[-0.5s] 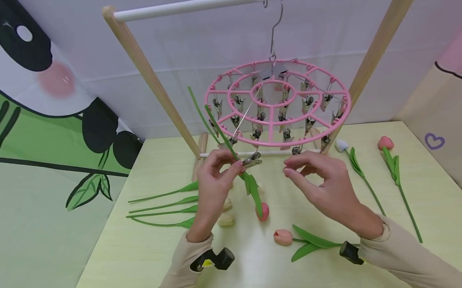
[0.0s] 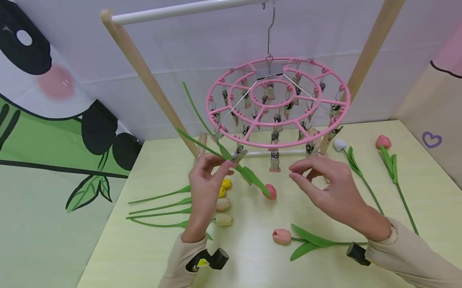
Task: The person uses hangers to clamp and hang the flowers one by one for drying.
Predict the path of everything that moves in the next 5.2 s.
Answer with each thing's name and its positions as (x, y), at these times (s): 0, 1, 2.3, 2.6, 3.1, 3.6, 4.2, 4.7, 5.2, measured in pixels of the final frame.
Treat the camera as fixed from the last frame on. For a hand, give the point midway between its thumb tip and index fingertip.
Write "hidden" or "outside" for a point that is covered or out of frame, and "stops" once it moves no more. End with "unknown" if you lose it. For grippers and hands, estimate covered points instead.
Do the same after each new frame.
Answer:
deep pink tulip: (230, 163) (226, 148) stops
peach tulip: (333, 243) (333, 243) (333, 243) (333, 243) (333, 243) (333, 243) (334, 246) (336, 237) (339, 236)
left hand: (222, 159) (227, 154) (237, 158) (240, 159) (246, 160) stops
right hand: (284, 175) (303, 185) (332, 204) (338, 214) (346, 231) (356, 239) (366, 241) (369, 239) (373, 234)

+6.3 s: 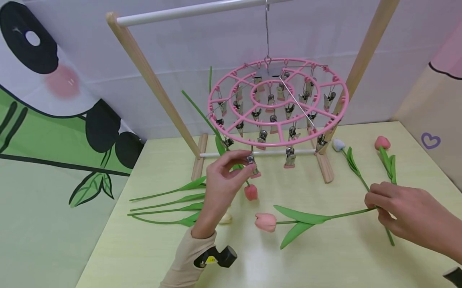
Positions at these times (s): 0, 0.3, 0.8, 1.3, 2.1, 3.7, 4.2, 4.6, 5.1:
peach tulip: (330, 218) (319, 217) (312, 217) (306, 219) (292, 208) (287, 198) (279, 191) (269, 186) (258, 180)
left hand: (245, 161) (244, 161) (246, 162) (248, 162) (250, 161) (286, 193) (275, 191) (266, 187) (254, 181)
right hand: (369, 209) (366, 207) (362, 202) (352, 195) (337, 178) unknown

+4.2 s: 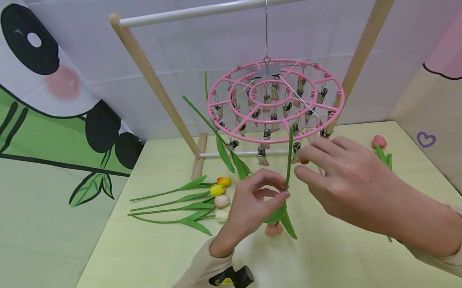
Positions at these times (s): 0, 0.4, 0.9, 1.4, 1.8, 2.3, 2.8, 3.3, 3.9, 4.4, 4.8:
peach tulip: (287, 189) (277, 184) (265, 179) (258, 176) (257, 175) (254, 172) (253, 169) (253, 166) (257, 165) (260, 164) (262, 164)
left hand: (280, 188) (271, 185) (259, 180) (253, 176) (252, 174) (249, 173) (248, 169) (249, 164) (251, 161) (251, 158) (251, 156)

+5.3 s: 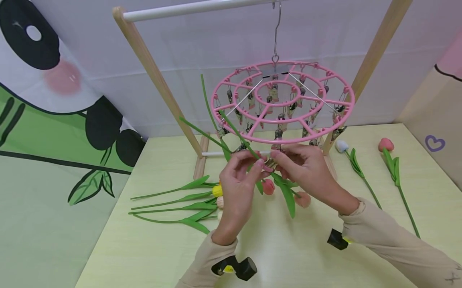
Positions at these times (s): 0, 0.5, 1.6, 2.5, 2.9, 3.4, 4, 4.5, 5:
peach tulip: (264, 166) (254, 168) (234, 159) (230, 157) (235, 156) (239, 154) stops
left hand: (255, 158) (246, 160) (224, 158) (226, 166) (242, 167) (254, 162) (262, 161) (267, 162) (274, 159)
right hand: (266, 157) (269, 160) (294, 176) (317, 169) (331, 166) (344, 166) (351, 167) (351, 173) (349, 177)

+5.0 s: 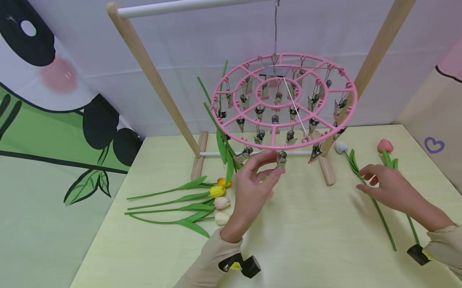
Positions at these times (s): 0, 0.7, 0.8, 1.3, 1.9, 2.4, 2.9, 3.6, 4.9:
pale blue tulip: (365, 183) (364, 186) (364, 185) (365, 186) (368, 188) (375, 186) (384, 191) (389, 196) (384, 198)
right hand: (350, 181) (359, 190) (360, 190) (359, 192) (361, 196) (369, 194) (376, 195) (379, 199) (375, 200)

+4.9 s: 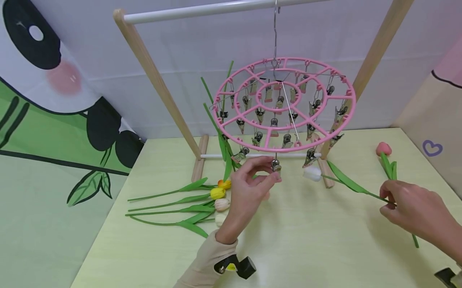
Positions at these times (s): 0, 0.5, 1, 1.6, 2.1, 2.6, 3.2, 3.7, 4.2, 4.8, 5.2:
pale blue tulip: (384, 200) (382, 198) (376, 197) (367, 197) (358, 197) (351, 196) (347, 193) (345, 192) (337, 193) (323, 185) (308, 185)
left hand: (269, 167) (269, 168) (269, 167) (268, 166) (267, 166) (264, 166) (274, 177) (293, 183) (313, 192) (310, 193) (301, 191)
right hand: (376, 203) (375, 201) (371, 201) (365, 199) (356, 196) (347, 196) (341, 192) (343, 191) (325, 195) (306, 201) unknown

